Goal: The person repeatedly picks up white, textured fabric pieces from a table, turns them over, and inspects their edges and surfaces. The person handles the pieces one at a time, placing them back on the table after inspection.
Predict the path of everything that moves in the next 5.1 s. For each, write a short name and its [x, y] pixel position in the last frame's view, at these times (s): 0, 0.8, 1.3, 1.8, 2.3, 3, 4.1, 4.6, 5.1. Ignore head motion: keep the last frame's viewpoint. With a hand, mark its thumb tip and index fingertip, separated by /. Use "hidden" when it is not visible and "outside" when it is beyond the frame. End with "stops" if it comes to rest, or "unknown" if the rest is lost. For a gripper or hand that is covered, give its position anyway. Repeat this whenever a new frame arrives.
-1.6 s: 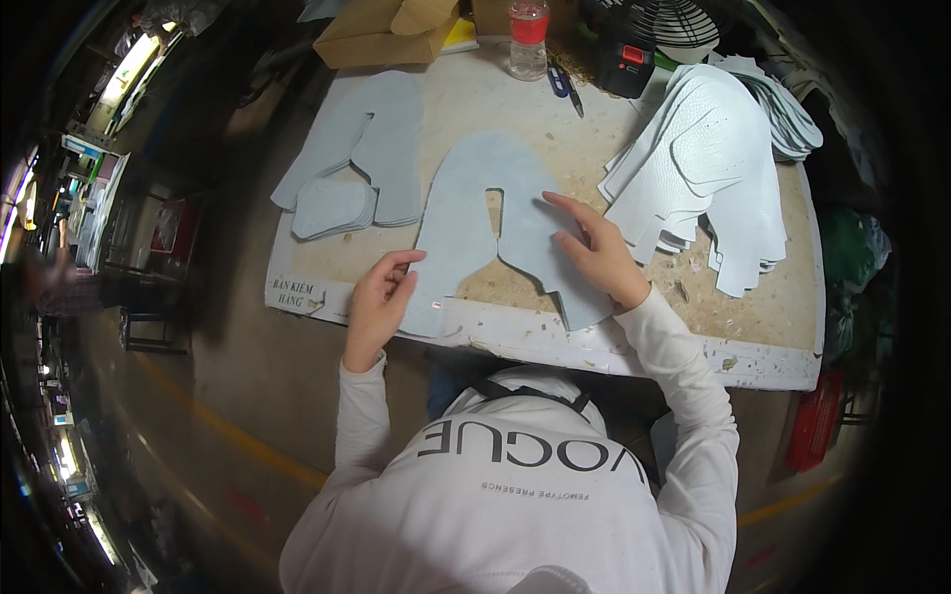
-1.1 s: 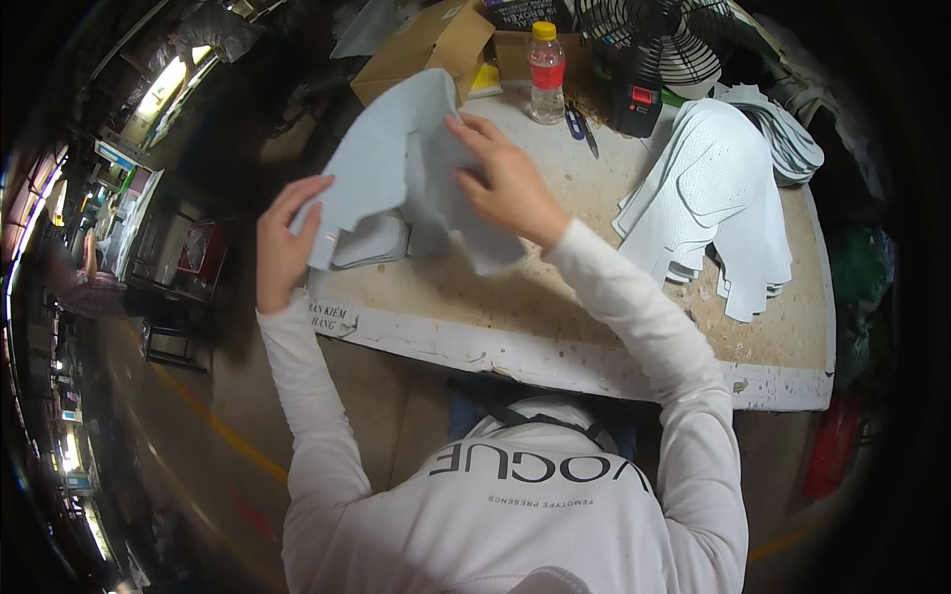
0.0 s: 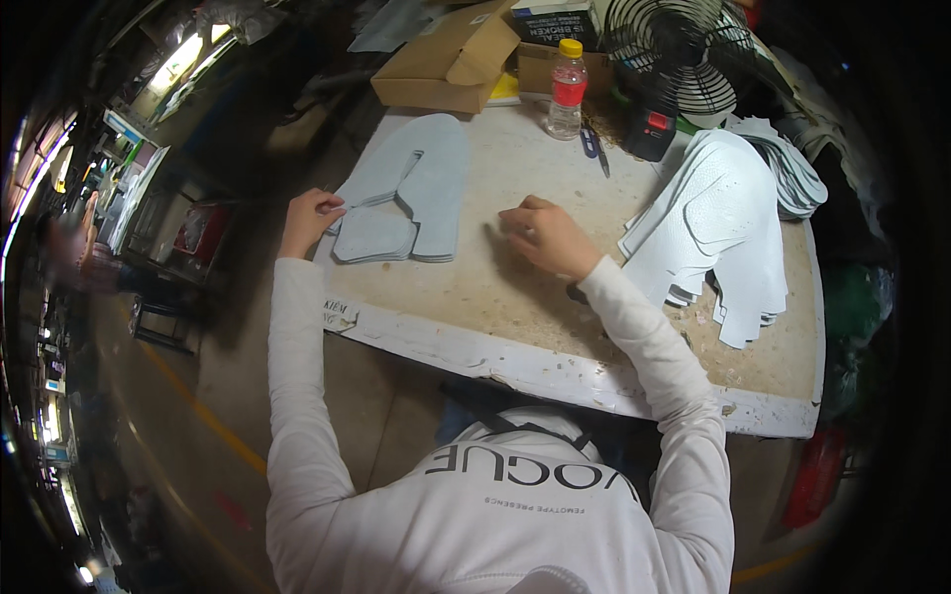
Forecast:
white U-shaped shoe upper piece: [718, 208] [718, 208] [717, 216] [718, 237] [572, 228] [540, 271] [538, 316] stops
white U-shaped shoe upper piece: hidden hidden hidden hidden [584, 340] [634, 328] [626, 326] stops
pair of small shoe tongue pieces: [719, 211] [697, 214] [714, 240] [711, 255] [593, 241] [549, 281] [551, 252] [531, 268] [370, 233]
left hand: [339, 212]/[336, 203] [514, 156]/[519, 150] [657, 220]/[643, 209] [666, 256]/[689, 219] [505, 253]/[519, 206] [502, 286]/[503, 248] [495, 228]/[511, 216] [514, 266]/[514, 233] [364, 220]/[361, 206]
right hand: [517, 232]/[506, 217] [717, 221]/[744, 213] [727, 244]/[755, 244] [726, 254]/[751, 241] [619, 224]/[628, 184] [611, 290]/[601, 265] [587, 248]/[576, 225] [579, 252]/[574, 224] [608, 226]/[596, 208]

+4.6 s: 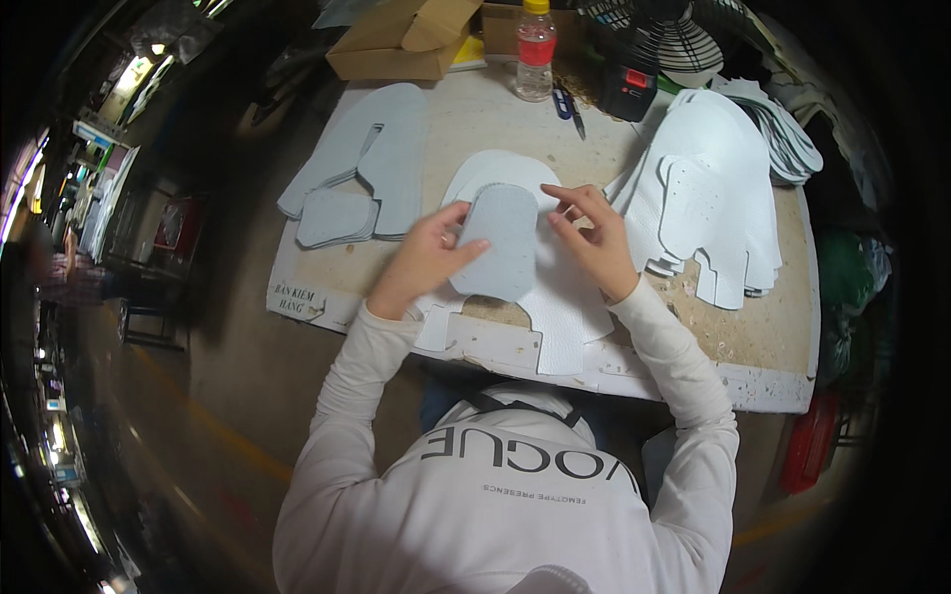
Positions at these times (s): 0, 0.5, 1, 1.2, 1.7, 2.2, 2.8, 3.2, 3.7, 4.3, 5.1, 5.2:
white U-shaped shoe upper piece: [544, 267] [544, 267] [512, 217] [503, 227] [484, 241] [492, 257] [421, 328] stops
white U-shaped shoe upper piece: [597, 315] [597, 315] [597, 315] [597, 315] [565, 175] [653, 198] [533, 273] [541, 265] [553, 263] [551, 266] [543, 258] [539, 258]
pair of small shoe tongue pieces: [499, 242] [331, 215] stops
left hand: [482, 240]/[481, 204] [327, 202]/[323, 187] [502, 171]/[488, 151] [494, 182]/[486, 172] [464, 196]/[460, 195] [489, 197]/[498, 184] [486, 189]/[492, 175] [534, 222]/[533, 204] [520, 182]/[549, 210] [517, 185]/[545, 214] [539, 175]/[523, 190] [536, 172]/[518, 186]
right hand: [554, 221]/[546, 191] [584, 192]/[571, 173] [553, 177]/[551, 147] [561, 172]/[558, 144] [569, 141]/[568, 128] [720, 205]/[722, 148] [582, 247]/[579, 210] [574, 188]/[566, 179] [586, 196]/[551, 216] [588, 196]/[545, 232] [527, 204]/[540, 192] [517, 202]/[530, 189]

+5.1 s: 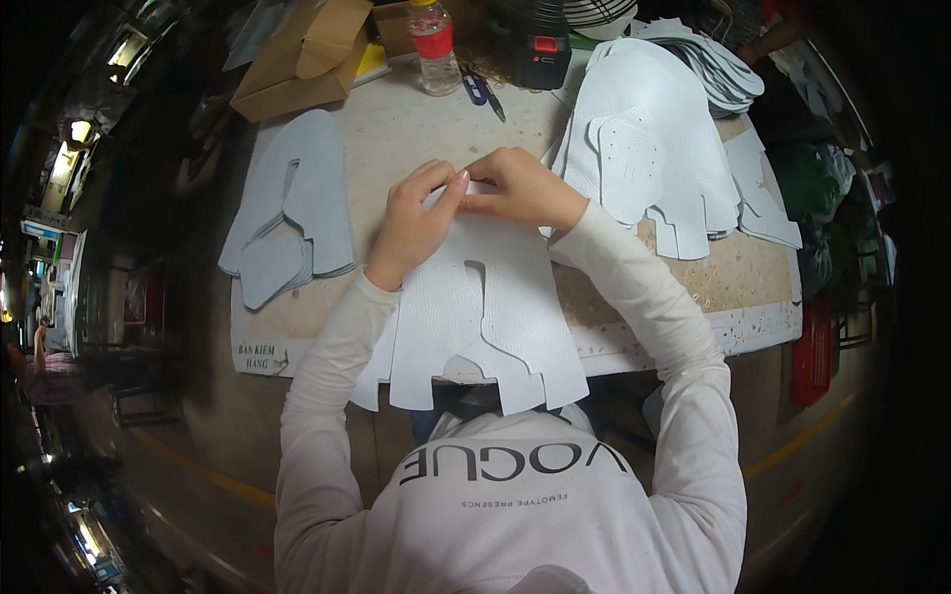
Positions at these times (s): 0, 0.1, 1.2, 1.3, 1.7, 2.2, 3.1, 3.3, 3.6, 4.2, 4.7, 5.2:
white U-shaped shoe upper piece: [379, 356] [379, 356] [379, 356] [379, 356] [379, 356] [379, 356] [379, 356] [379, 356] [379, 356] [379, 356] [376, 290] [345, 209]
white U-shaped shoe upper piece: [475, 267] [473, 269] [476, 277] [477, 280] [482, 279] [469, 265] [463, 264] [460, 266] [459, 266] [467, 266] [477, 264] [399, 364]
left hand: [459, 175]/[448, 193] [456, 172]/[442, 190] [440, 160]/[432, 186] [440, 160]/[432, 186] [442, 159]/[442, 183] [454, 180]/[467, 171] [445, 275]/[443, 260] [440, 313]/[439, 303] [429, 370]/[437, 358] [355, 320]/[366, 315] [401, 208]/[382, 219] [222, 198]/[274, 174]
right hand: [455, 206]/[468, 189] [445, 207]/[456, 189] [514, 340]/[514, 340] [525, 358]/[525, 359] [571, 416]/[570, 421] [485, 148]/[469, 161] [439, 167]/[454, 172] [440, 166]/[454, 172] [441, 165]/[455, 171] [440, 178]/[454, 167] [526, 238]/[518, 199] [537, 192]/[527, 173]

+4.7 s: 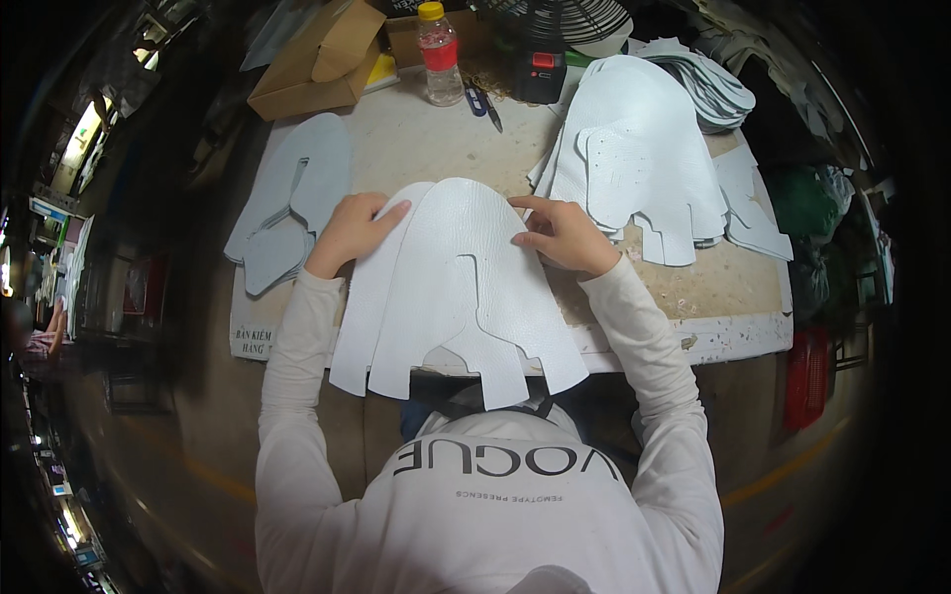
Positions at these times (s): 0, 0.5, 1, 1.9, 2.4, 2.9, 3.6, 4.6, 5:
white U-shaped shoe upper piece: [371, 282] [344, 173] [492, 250] [485, 273] [472, 267] [453, 267] [445, 275] [478, 276] [480, 277]
white U-shaped shoe upper piece: [468, 261] [389, 351] stops
left hand: [400, 208]/[382, 218] [244, 165]/[290, 152] [469, 185]/[485, 198] [442, 189]/[479, 210] [460, 176]/[455, 195] [411, 150]/[403, 176] [403, 148]/[397, 173] [482, 198]/[493, 191] [479, 214]/[484, 205]
right hand: [517, 240]/[511, 205] [526, 194]/[518, 178] [530, 158]/[506, 186] [525, 184]/[494, 226] [467, 210]/[476, 202] [417, 209]/[423, 210] [477, 339]/[481, 336] [516, 224]/[502, 224] [470, 187]/[475, 192]

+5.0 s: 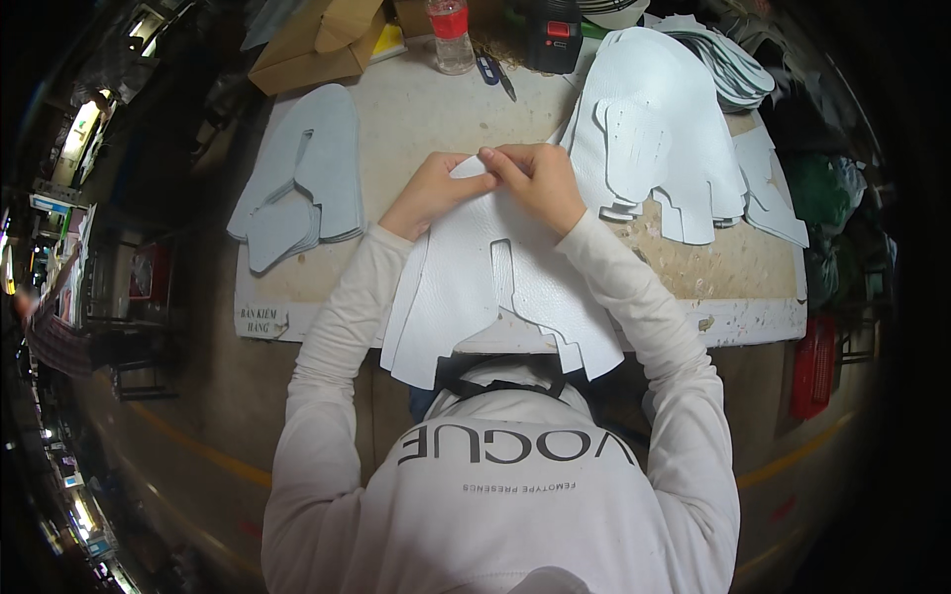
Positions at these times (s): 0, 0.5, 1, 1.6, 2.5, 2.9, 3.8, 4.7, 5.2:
white U-shaped shoe upper piece: [493, 249] [498, 249] [494, 249] [511, 248] [477, 230] [477, 198] [454, 197] [267, 120] [304, 148]
white U-shaped shoe upper piece: [401, 309] [401, 309] [401, 309] [401, 309] [477, 364] [483, 214] [455, 203] [278, 122] [311, 150]
left hand: [493, 185]/[498, 176] [475, 277]/[473, 259] [448, 369]/[458, 357] [387, 301]/[373, 260] [390, 227]/[399, 204] [356, 249]/[347, 230] [369, 286]/[364, 260] [208, 195]/[211, 166] [245, 193]/[247, 175]
right hand: [484, 157]/[488, 162] [493, 147]/[503, 155] [492, 148]/[504, 156] [530, 156]/[541, 147] [504, 239]/[467, 193] [543, 207]/[545, 163] [540, 264]/[538, 211] [333, 136]/[322, 93] [356, 166]/[352, 141]

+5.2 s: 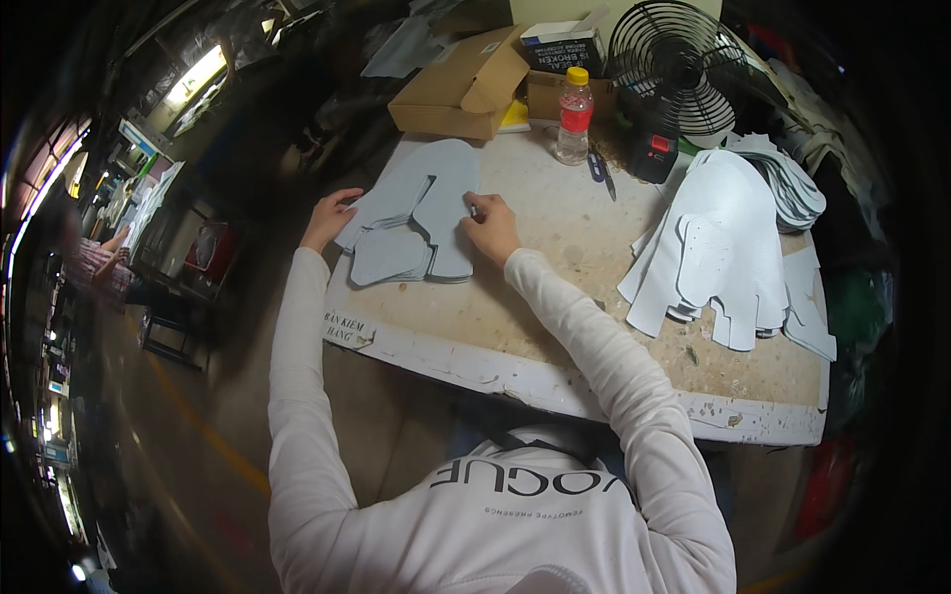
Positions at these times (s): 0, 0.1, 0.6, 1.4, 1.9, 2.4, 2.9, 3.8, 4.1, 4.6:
pair of U-shaped shoe upper pieces: [728, 226] [728, 226] [728, 226] [723, 229] [719, 245] [672, 258] [599, 312] stops
pair of small shoe tongue pieces: [704, 258] [704, 258] [704, 258] [704, 258] [689, 279] [641, 303] [561, 331] [591, 265] [575, 269] [381, 245]
left hand: [354, 211]/[361, 195] [354, 208]/[356, 198] [366, 276]/[350, 285] [611, 223]/[615, 214] [657, 244]/[654, 203] [600, 269]/[613, 230] [521, 313]/[566, 299] [561, 229]/[581, 239] [571, 268]/[572, 242] [381, 236]/[376, 228]
right hand: [469, 221]/[469, 198] [478, 231]/[475, 215] [519, 271]/[514, 259] [746, 258]/[756, 255] [722, 270]/[743, 258] [700, 266]/[713, 245] [595, 406]/[573, 369] [608, 239]/[603, 226] stops

